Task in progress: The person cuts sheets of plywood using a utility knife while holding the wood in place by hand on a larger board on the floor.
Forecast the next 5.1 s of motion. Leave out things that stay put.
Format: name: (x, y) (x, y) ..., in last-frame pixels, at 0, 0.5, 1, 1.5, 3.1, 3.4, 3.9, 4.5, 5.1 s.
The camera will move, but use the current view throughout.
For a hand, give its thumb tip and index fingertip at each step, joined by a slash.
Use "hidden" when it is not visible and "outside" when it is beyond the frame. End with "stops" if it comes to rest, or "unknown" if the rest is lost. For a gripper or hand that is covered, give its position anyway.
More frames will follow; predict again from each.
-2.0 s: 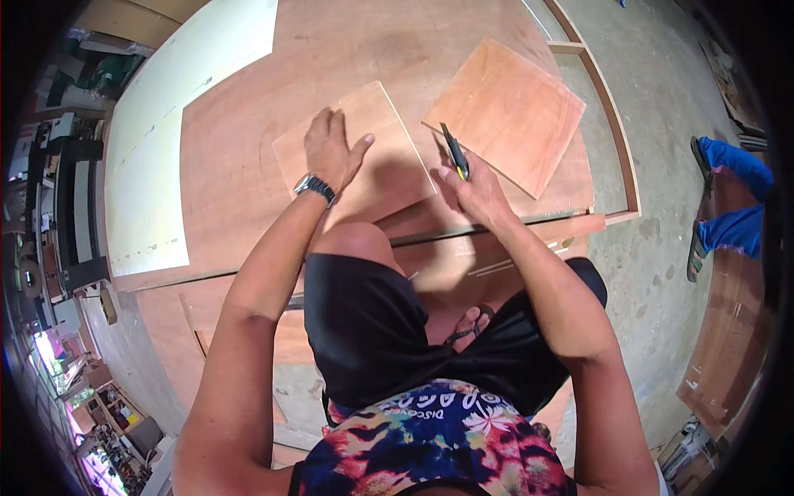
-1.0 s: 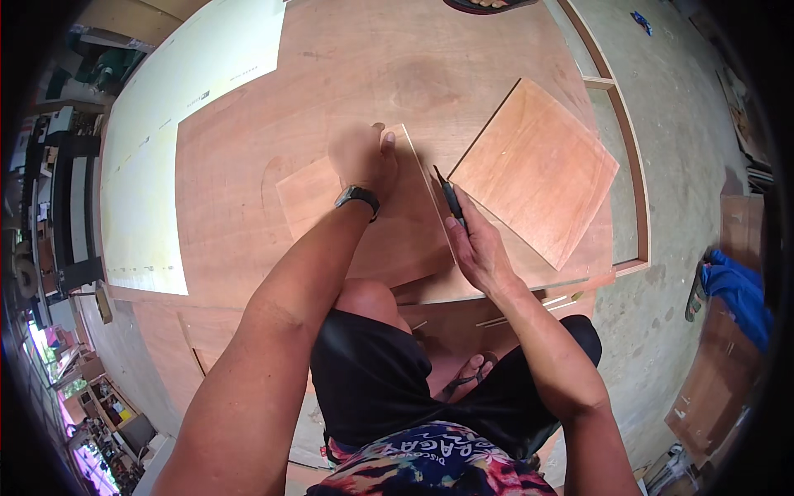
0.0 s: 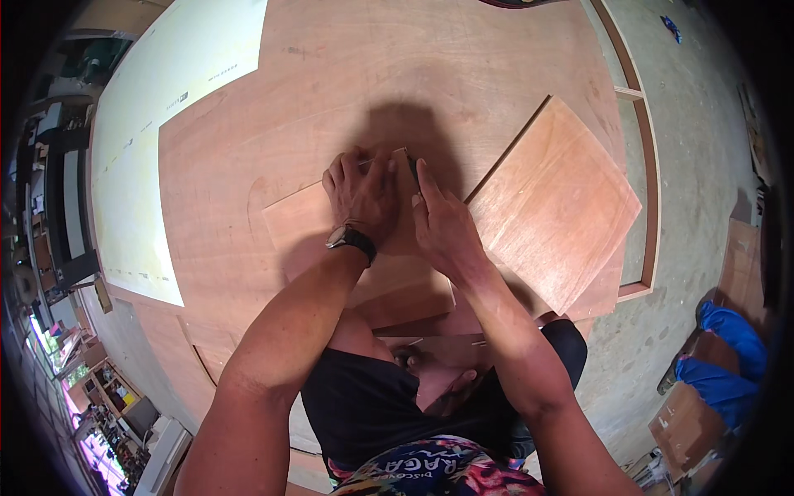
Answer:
black and yellow utility knife: (414, 174) (450, 241) (584, 257) (605, 282) (462, 253) (507, 270) (532, 275) (562, 293) (524, 200)
square plywood panel: (362, 244) (350, 233) (357, 222) (228, 278) stops
square plywood panel: (556, 205) (556, 205) (551, 192) (539, 194) (380, 211) (420, 217) (443, 219) (440, 231) (442, 240)
left hand: (390, 166)/(387, 147) (385, 159)/(383, 147) (402, 157)/(400, 134) (492, 163)/(457, 172) (328, 220)/(305, 222) (367, 217)/(343, 217) (406, 219)/(363, 191) (506, 152)/(498, 145) (510, 158)/(498, 152)
right hand: (416, 201)/(424, 159) (450, 269)/(463, 233) (570, 274)/(579, 268) (588, 278)/(594, 274) (449, 276)/(455, 267) (492, 290)/(497, 280) (519, 294)/(522, 285) (551, 310)/(569, 283) (520, 222)/(533, 188)

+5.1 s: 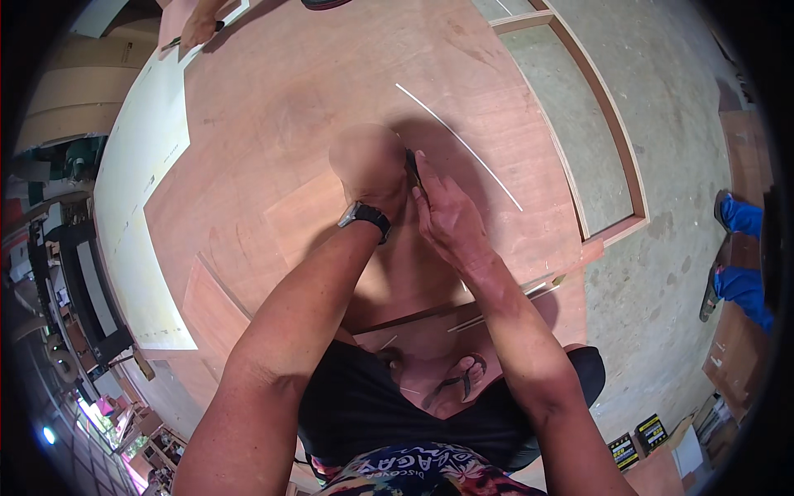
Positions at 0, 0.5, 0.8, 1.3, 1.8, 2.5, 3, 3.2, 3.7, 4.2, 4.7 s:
black and yellow utility knife: (413, 171) (403, 160) (407, 160) (411, 171) (429, 202) (456, 265) (473, 306) (476, 315) (481, 272) (414, 160) (408, 160)
right hand: (415, 194)/(420, 156) (410, 186)/(417, 153) (414, 182)/(418, 150) (419, 194)/(424, 160) (437, 230)/(443, 190) (462, 294)/(468, 252) (475, 335)/(486, 294) (477, 344)/(489, 303) (483, 301)/(492, 254) (422, 185)/(424, 151) (419, 186)/(424, 154)

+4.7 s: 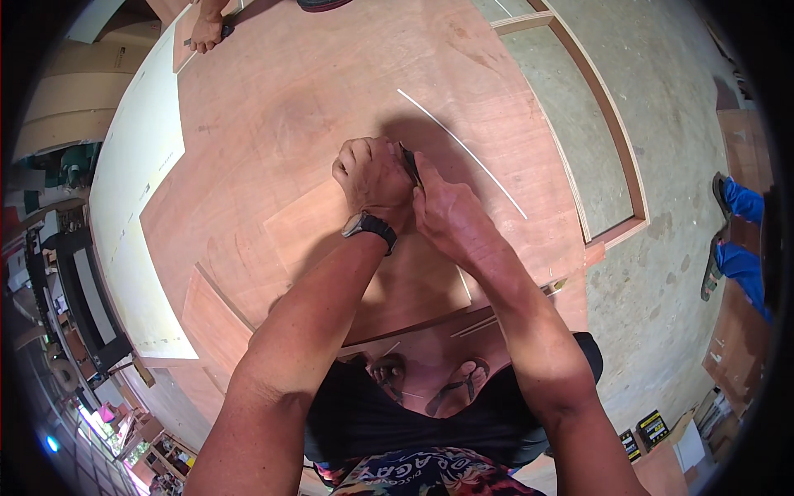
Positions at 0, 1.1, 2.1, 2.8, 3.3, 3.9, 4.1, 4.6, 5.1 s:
black and yellow utility knife: (411, 167) (474, 300) (440, 191) (411, 168) (445, 239) (474, 304) (478, 317) (496, 319) (410, 165)
left hand: (398, 145)/(388, 147) (389, 137)/(381, 132) (391, 145)/(385, 141) (394, 144)/(386, 141) (391, 144)/(384, 140) (389, 139)/(383, 134) (389, 139)/(383, 133) (388, 145)/(381, 142) (397, 147)/(386, 142)
right hand: (422, 194)/(426, 161) (478, 331)/(486, 291) (448, 220)/(453, 176) (418, 194)/(423, 160) (453, 266)/(456, 224) (478, 333)/(488, 288) (481, 347)/(492, 304) (497, 345)/(505, 298) (419, 189)/(420, 151)

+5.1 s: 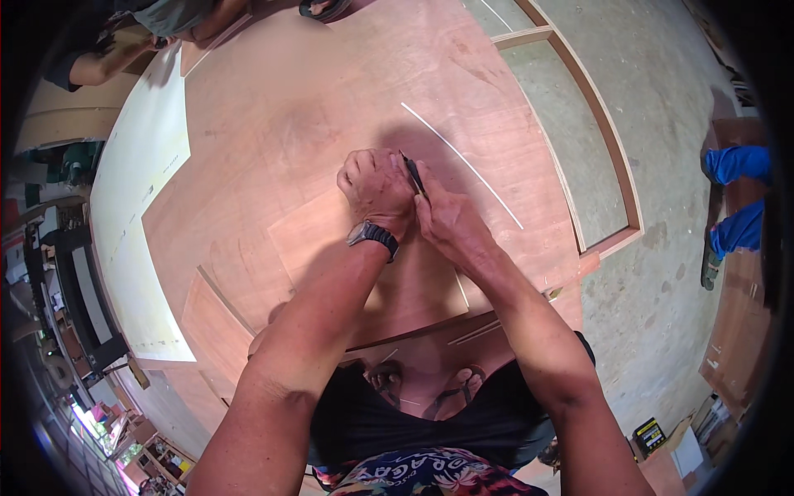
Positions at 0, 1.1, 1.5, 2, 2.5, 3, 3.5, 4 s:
black and yellow utility knife: (413, 176) (479, 332) (480, 287) (486, 235) (428, 193) (414, 175) (448, 250) (420, 179)
right hand: (421, 199)/(423, 163) (482, 359)/(490, 320) (483, 318)/(490, 275) (480, 272)/(488, 236) (433, 220)/(438, 182) (418, 195)/(422, 163) (452, 278)/(458, 236) (425, 205)/(429, 168)

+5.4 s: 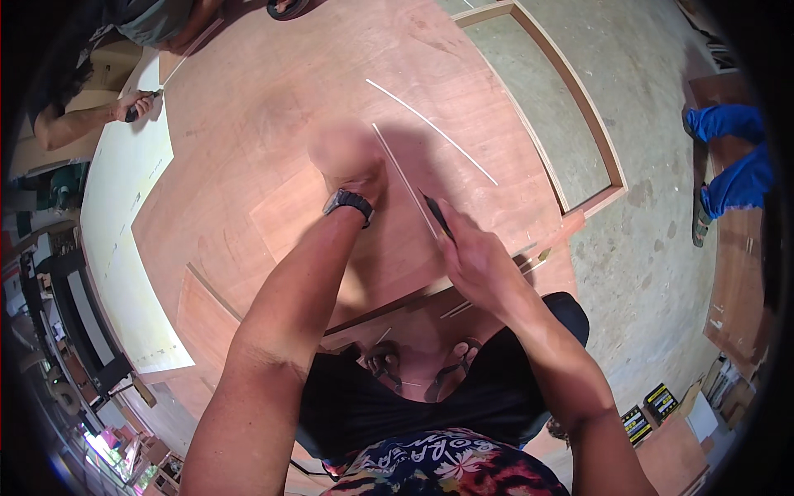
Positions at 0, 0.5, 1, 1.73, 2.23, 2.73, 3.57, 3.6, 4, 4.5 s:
black and yellow utility knife: (438, 216) (435, 225) (455, 177) (404, 241) (505, 200) (480, 176) (426, 194) (422, 190) (388, 154) (376, 158)
square plywood panel: (349, 227) (354, 220) (347, 230) (347, 250) (346, 240) (342, 241) (349, 227) (347, 227) stops
left hand: (363, 128)/(359, 127) (364, 121)/(353, 113) (408, 222)/(370, 191) (264, 237)/(281, 251) (316, 160)/(291, 184) (377, 200)/(340, 156) (362, 140)/(354, 124) (362, 141)/(354, 126) (360, 147)/(352, 134) (361, 148)/(353, 136)
right hand: (446, 243)/(447, 202) (442, 246)/(440, 223) (464, 199)/(473, 184) (408, 269)/(419, 267) (493, 224)/(491, 211) (480, 206)/(479, 191) (436, 217)/(440, 178) (431, 216)/(435, 177) (397, 178)/(398, 145) (384, 182)/(385, 147)

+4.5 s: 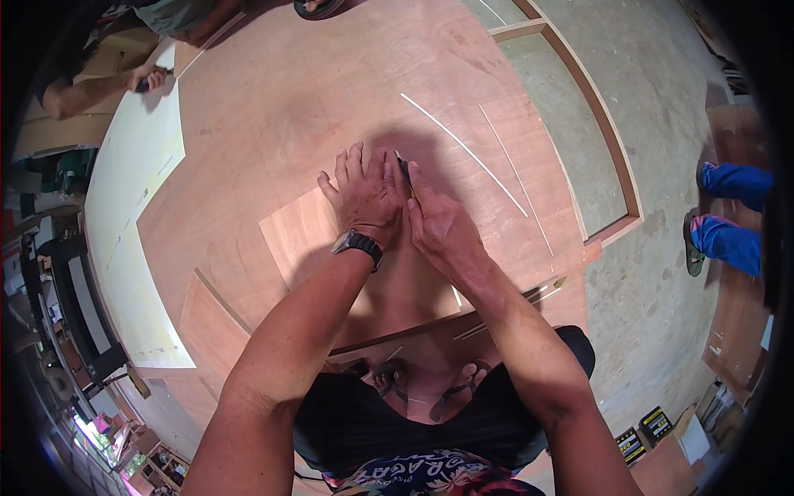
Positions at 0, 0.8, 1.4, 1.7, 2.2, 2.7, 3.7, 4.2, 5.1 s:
black and yellow utility knife: (406, 177) (404, 177) (431, 234) (447, 271) (462, 317) (478, 318) (407, 175) (403, 173) (451, 279)
left hand: (389, 165)/(381, 150) (393, 163)/(383, 151) (387, 159)/(380, 144) (385, 159)/(378, 142) (382, 154)/(374, 135) (381, 159)/(374, 143) (392, 164)/(381, 148) (394, 162)/(382, 148) (387, 158)/(378, 141)
right hand: (413, 205)/(416, 166) (414, 202)/(415, 166) (440, 264)/(440, 217) (453, 298)/(456, 255) (469, 347)/(475, 303) (481, 347)/(485, 301) (412, 199)/(412, 161) (413, 201)/(415, 186) (459, 309)/(463, 262)

